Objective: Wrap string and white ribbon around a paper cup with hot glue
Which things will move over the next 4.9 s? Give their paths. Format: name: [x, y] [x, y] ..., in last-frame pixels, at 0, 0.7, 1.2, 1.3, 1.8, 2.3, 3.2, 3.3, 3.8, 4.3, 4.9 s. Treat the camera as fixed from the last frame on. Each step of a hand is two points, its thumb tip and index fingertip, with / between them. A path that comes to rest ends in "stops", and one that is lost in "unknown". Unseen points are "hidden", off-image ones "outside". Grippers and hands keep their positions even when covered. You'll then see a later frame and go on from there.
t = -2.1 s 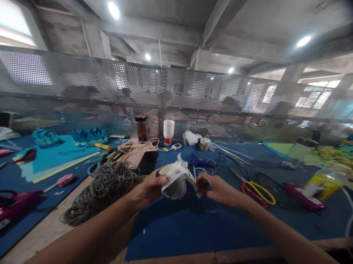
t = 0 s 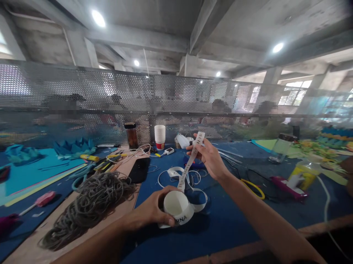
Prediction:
string-wrapped paper cup: [176, 206] [163, 190] [164, 188] [164, 187] [161, 182] [165, 186] [168, 191] stops
white printed ribbon: [184, 182] [181, 186] [176, 187] [176, 187] [170, 194] [171, 199] [171, 202] stops
left hand: [174, 227]/[181, 194] [163, 189]/[169, 176] [165, 184]/[173, 180] [166, 187]/[172, 178] [162, 184]/[169, 174] [164, 182]/[171, 178] [169, 189]/[173, 181] [171, 191]/[173, 183] [168, 187]/[172, 182] [168, 187]/[172, 184] [170, 190]/[174, 183]
right hand: [197, 144]/[194, 135] [187, 171]/[188, 175] [179, 183]/[179, 186] [178, 183]/[180, 186] [177, 210]/[178, 218] [177, 187]/[178, 190] [176, 185]/[180, 184] stops

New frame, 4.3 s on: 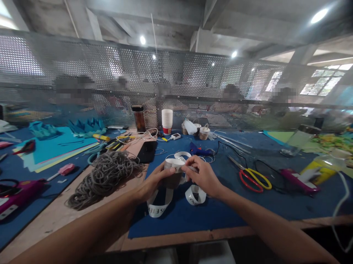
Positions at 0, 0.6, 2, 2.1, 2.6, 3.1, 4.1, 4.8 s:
left hand: [174, 169]/[178, 167] [176, 172]/[180, 166] [176, 173]/[175, 159] [176, 173]/[175, 159] [176, 172]/[176, 159] [176, 172]/[175, 159] [176, 171]/[176, 160] [176, 170]/[177, 163]

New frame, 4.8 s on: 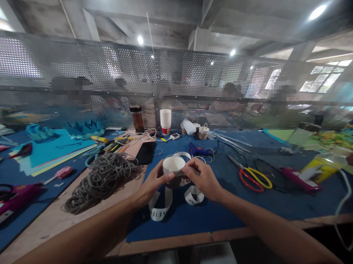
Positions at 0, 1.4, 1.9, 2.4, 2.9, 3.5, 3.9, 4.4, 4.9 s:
string-wrapped paper cup: [174, 170] [172, 170] [172, 169] [172, 169] [165, 166] [169, 171] [171, 174] stops
white printed ribbon: [176, 186] [177, 182] [177, 182] [177, 182] [180, 180] stops
blue hot glue gun: [199, 151] [199, 151] [199, 151] [199, 151] [199, 151] [200, 153] [201, 154] [209, 141] [222, 140]
left hand: [175, 172]/[175, 164] [171, 167]/[174, 163] [172, 168]/[174, 164] [173, 167]/[174, 162] [159, 159]/[170, 159] [167, 167]/[173, 163] [172, 170]/[175, 167] [172, 174]/[175, 169] [172, 174]/[174, 167]
right hand: [183, 169]/[186, 171] [182, 171]/[186, 172] [184, 170]/[186, 171] [183, 171]/[185, 171] [201, 149]/[200, 150] [202, 155]/[200, 150] [203, 156]/[202, 152] [213, 145]/[211, 137] [214, 141]/[212, 140]

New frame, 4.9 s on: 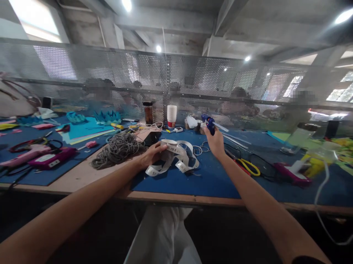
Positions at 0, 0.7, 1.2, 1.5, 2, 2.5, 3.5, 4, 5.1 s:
string-wrapped paper cup: [168, 150] [169, 143] [167, 141] stops
blue hot glue gun: [209, 123] [190, 133] [184, 138] stops
left hand: [168, 146]/[171, 145] [170, 143]/[172, 139] [169, 144]/[167, 137] [168, 145]/[167, 136] [168, 145]/[166, 135] [168, 145]/[164, 134] [169, 142]/[167, 137] stops
right hand: [205, 127]/[206, 128] [186, 141]/[187, 145] [182, 146]/[183, 149] [182, 147]/[183, 149] [182, 147]/[183, 149] [182, 148]/[182, 149] [183, 149]/[186, 152] stops

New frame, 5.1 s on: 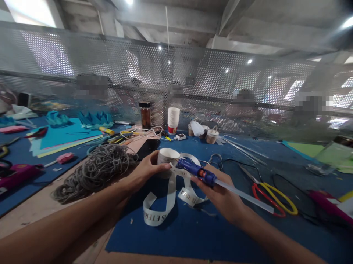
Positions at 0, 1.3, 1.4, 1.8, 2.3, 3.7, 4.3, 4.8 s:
string-wrapped paper cup: [168, 161] [166, 156] stops
left hand: [172, 165]/[172, 154] [169, 165]/[165, 148] [169, 165]/[165, 148] [170, 166]/[165, 147] [170, 165]/[163, 145] [170, 166]/[164, 145] [170, 166]/[164, 145] [170, 165]/[166, 146]
right hand: [195, 179]/[201, 185] [194, 178]/[197, 180] [194, 178]/[197, 181] [195, 177]/[195, 176] [194, 177]/[195, 177] [197, 172]/[199, 174] [197, 173]/[197, 175] [196, 174]/[196, 175]

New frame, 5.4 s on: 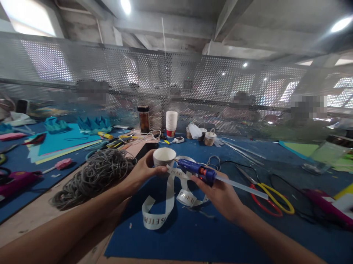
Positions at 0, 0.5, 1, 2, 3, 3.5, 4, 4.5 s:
blue hot glue gun: [197, 170] [198, 171] [198, 170] [198, 168] [194, 175] [197, 172] [211, 155] [212, 157]
left hand: [167, 168]/[165, 153] [166, 168]/[166, 154] [166, 168]/[167, 154] [167, 168]/[168, 150] [169, 170]/[167, 153] [168, 167]/[167, 154] [167, 162]/[171, 156] [168, 165]/[172, 160]
right hand: [195, 177]/[193, 177] [194, 179]/[192, 177] [195, 177]/[195, 177] [195, 176]/[195, 177] [191, 183]/[191, 184] [192, 179]/[194, 182] [209, 154]/[207, 162] [212, 155]/[219, 167]

